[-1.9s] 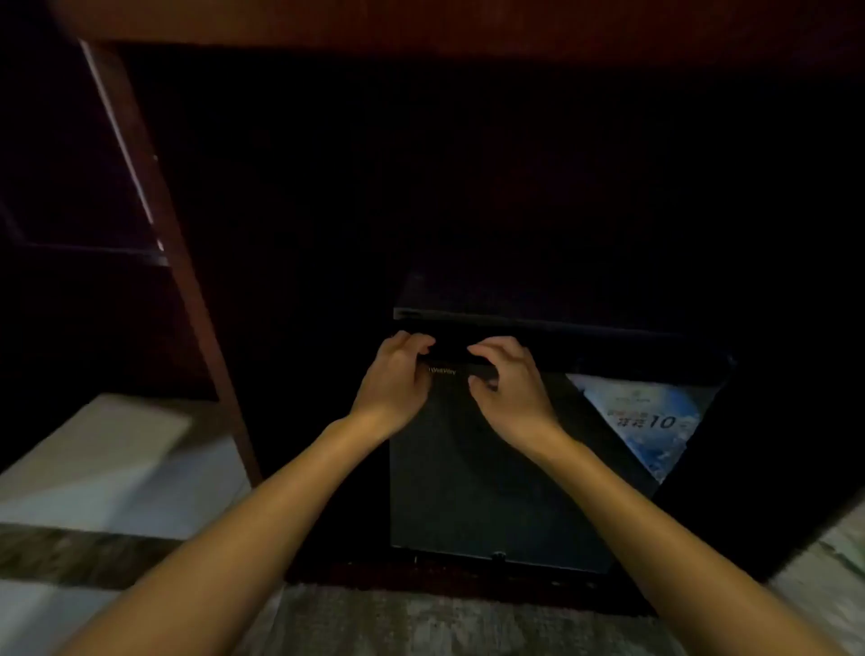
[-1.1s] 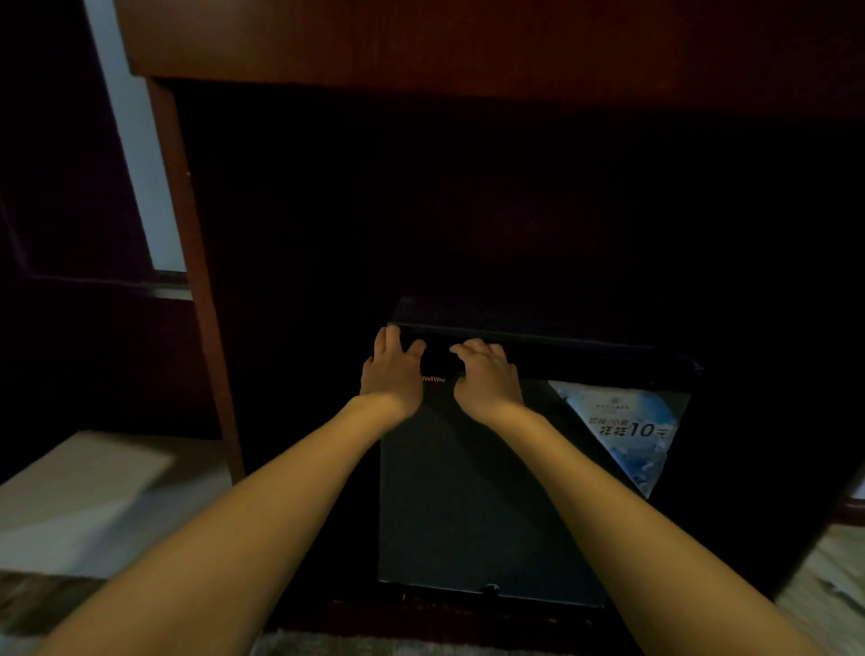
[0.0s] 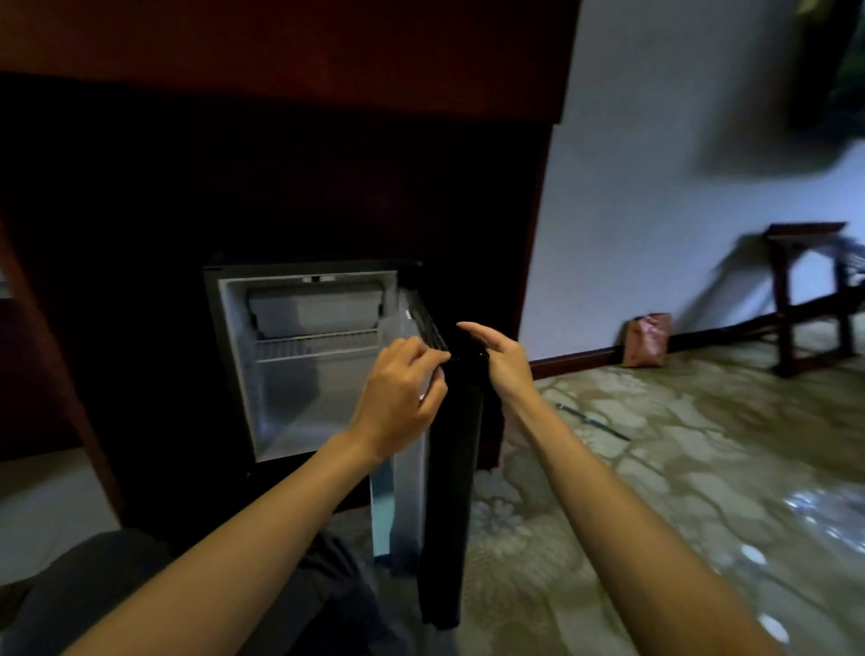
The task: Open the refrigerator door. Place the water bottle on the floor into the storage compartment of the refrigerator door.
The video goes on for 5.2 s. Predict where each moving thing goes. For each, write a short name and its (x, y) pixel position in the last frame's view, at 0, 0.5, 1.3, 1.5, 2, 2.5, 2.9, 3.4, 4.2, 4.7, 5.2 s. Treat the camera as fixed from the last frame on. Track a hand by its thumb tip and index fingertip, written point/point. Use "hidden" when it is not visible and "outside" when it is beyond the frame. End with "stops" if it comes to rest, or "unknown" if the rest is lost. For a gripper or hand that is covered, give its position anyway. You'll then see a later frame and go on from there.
black mini fridge door: (435, 453) (481, 410) (506, 360) stops
clear water bottle with white cap: hidden outside outside outside (598, 560) (488, 409) (463, 399) (457, 415) stops
left hand: (437, 368)/(440, 355) (584, 398)/(593, 340) outside outside (573, 593)/(587, 561) (505, 440)/(504, 412) (475, 423)/(467, 397) (455, 425)/(452, 410) (437, 429)/(445, 424) (531, 469)/(537, 464) (618, 597)/(627, 610)
right hand: (476, 353)/(454, 325) (644, 391)/(620, 376) outside outside (594, 535)/(597, 522) (520, 401)/(507, 383) (459, 435)/(467, 412) (451, 432)/(461, 422) (450, 436)/(459, 435) (562, 494)/(560, 482) outside/(692, 655)

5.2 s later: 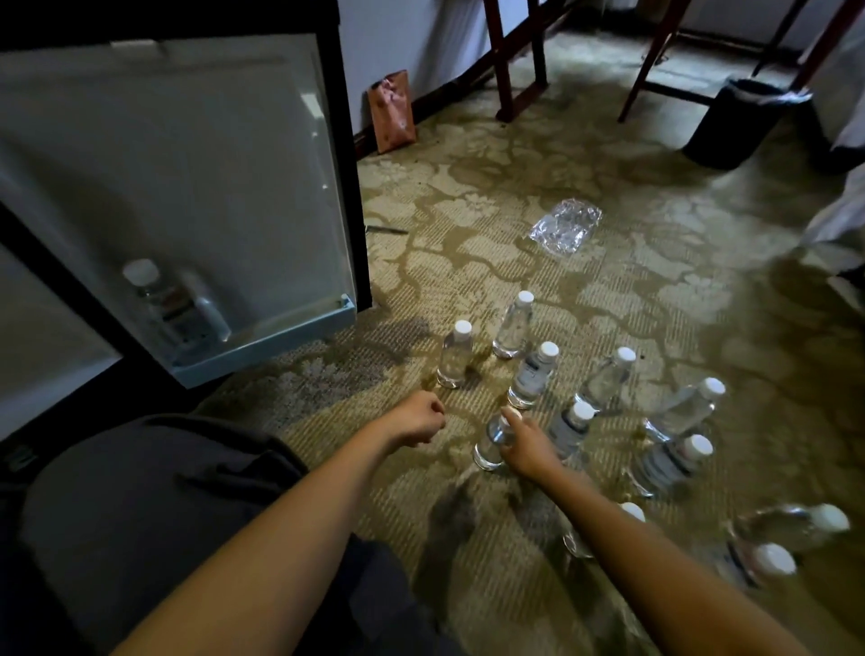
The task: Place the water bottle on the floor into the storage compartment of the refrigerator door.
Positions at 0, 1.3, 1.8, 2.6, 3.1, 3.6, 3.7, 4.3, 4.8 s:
clear water bottle with white cap: (495, 441) (342, 359) (271, 329) (216, 294) (225, 295) (222, 294) stops
left hand: (441, 415)/(452, 421) (358, 376)/(352, 324) (289, 334)/(266, 308) (233, 297)/(206, 281) (193, 328)/(195, 335) (200, 339)/(195, 332) (201, 340)/(201, 333) (465, 349)/(470, 350) (533, 454)/(531, 448)
right hand: (496, 444)/(502, 408) (333, 324)/(317, 320) (313, 330)/(294, 310) (216, 317)/(222, 298) (223, 336)/(241, 307) (223, 333)/(250, 311) (240, 330)/(261, 313) (504, 414)/(503, 402) (608, 522)/(611, 497)

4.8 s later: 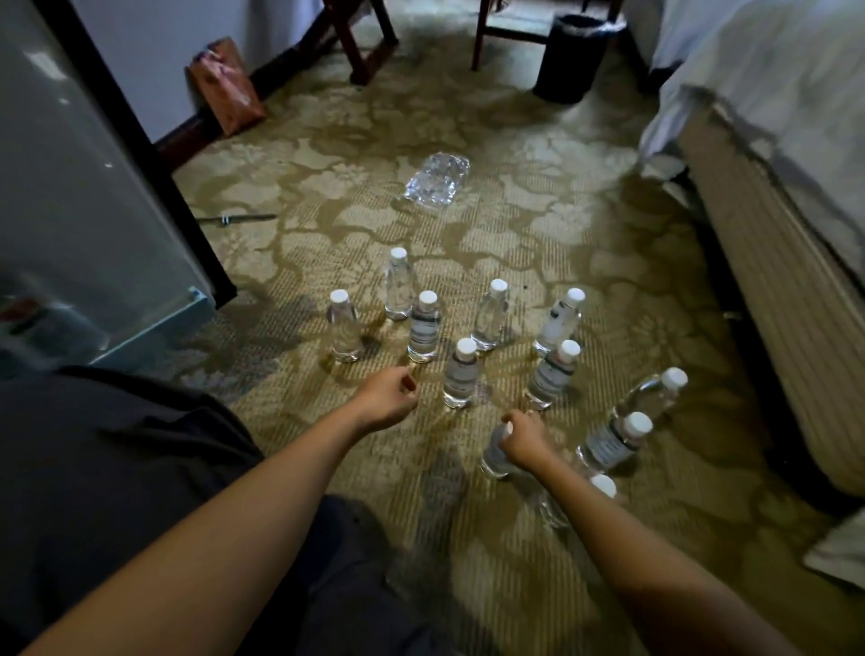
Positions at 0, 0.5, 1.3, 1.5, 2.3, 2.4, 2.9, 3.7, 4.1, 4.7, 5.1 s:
clear water bottle with white cap: (500, 450) (476, 445) (166, 298) (97, 310) (90, 283) (92, 291) (86, 290) (76, 279) stops
clear water bottle with white cap: (578, 500) (578, 500) (578, 500) (578, 500) (578, 500) (578, 500) (578, 500) (578, 500) (578, 500) (581, 522) (443, 484)
left hand: (413, 395)/(414, 391) (393, 410)/(387, 379) (217, 329)/(196, 279) (152, 324)/(103, 292) (14, 326)/(14, 304) (6, 337)/(17, 319) (19, 350)/(28, 320) (242, 318)/(236, 292) (447, 405)/(449, 387) (447, 463)/(453, 427) (409, 447)/(405, 407)
right hand: (501, 437)/(503, 414) (462, 418)/(465, 414) (158, 274)/(136, 253) (185, 317)/(148, 287) (87, 325)/(100, 291) (99, 328)/(106, 302) (83, 328)/(107, 286) (329, 344)/(335, 323) (511, 427)/(523, 409) (562, 489)/(564, 481) (441, 432)/(450, 428)

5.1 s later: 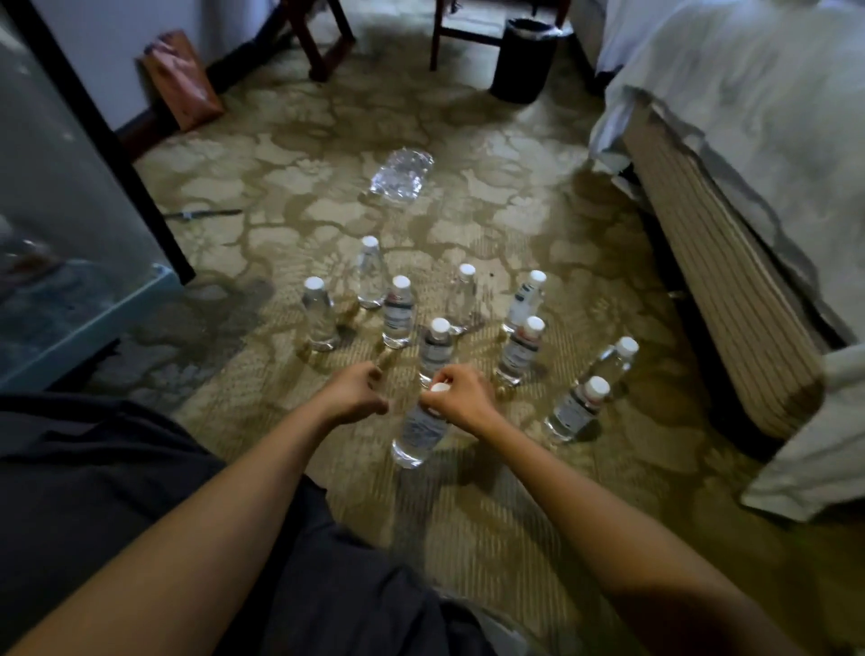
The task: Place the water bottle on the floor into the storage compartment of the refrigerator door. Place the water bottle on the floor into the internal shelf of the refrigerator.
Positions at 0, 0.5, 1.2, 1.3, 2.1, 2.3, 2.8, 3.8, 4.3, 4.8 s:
clear water bottle with white cap: (423, 426) (255, 325) (59, 254) (65, 246) (73, 239) (66, 236) (58, 221) stops
clear water bottle with white cap: (319, 314) (319, 314) (319, 314) (319, 314) (319, 314) (319, 314) (319, 314) (301, 322) (79, 286) outside
left hand: (387, 411)/(381, 376) (283, 344)/(276, 307) (93, 254)/(50, 244) (90, 248)/(51, 230) (10, 296)/(20, 296) (17, 291)/(16, 289) (111, 250)/(95, 247) (191, 298)/(181, 291) (80, 330)/(44, 287) outside
right hand: (417, 395)/(425, 391) (245, 300)/(236, 289) (71, 315)/(82, 265) (77, 299)/(88, 250) (77, 281)/(101, 246) (75, 279)/(98, 253) (220, 274)/(215, 263) (288, 307)/(288, 295) (32, 255)/(20, 244) outside

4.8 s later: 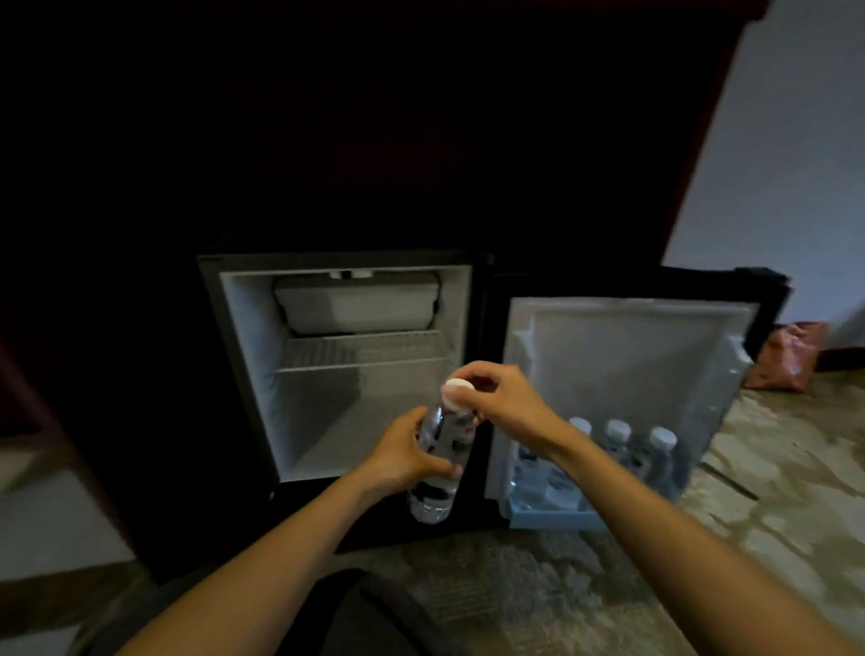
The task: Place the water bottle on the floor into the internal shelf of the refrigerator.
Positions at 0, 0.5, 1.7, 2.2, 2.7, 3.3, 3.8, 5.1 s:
clear water bottle with white cap: (442, 452) (309, 361) (290, 304) (279, 309) stops
left hand: (456, 473)/(450, 426) (335, 354)/(307, 337) (283, 334)/(282, 291) (279, 342)/(278, 293) (274, 341)/(274, 299) (324, 340)/(335, 352) (670, 533)/(687, 551) outside
right hand: (447, 389)/(446, 392) (333, 432)/(322, 385) (290, 321)/(287, 312) (279, 331)/(287, 307) (285, 333)/(300, 313) (369, 372)/(368, 354) (702, 595)/(691, 560) outside

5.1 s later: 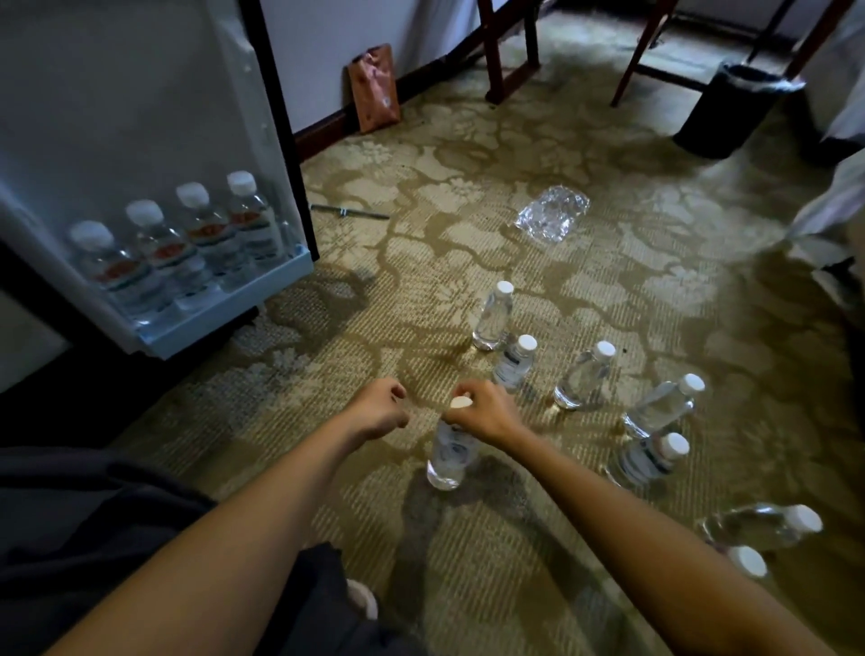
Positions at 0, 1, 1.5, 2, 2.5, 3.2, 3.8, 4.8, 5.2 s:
clear water bottle with white cap: (453, 444) outside outside outside outside outside outside hidden hidden
left hand: (405, 420)/(405, 398) outside outside outside outside outside outside (529, 302)/(525, 298) (494, 317)/(497, 321)
right hand: (442, 411)/(451, 406) outside outside outside outside outside outside (555, 379)/(546, 374) (516, 352)/(525, 328)

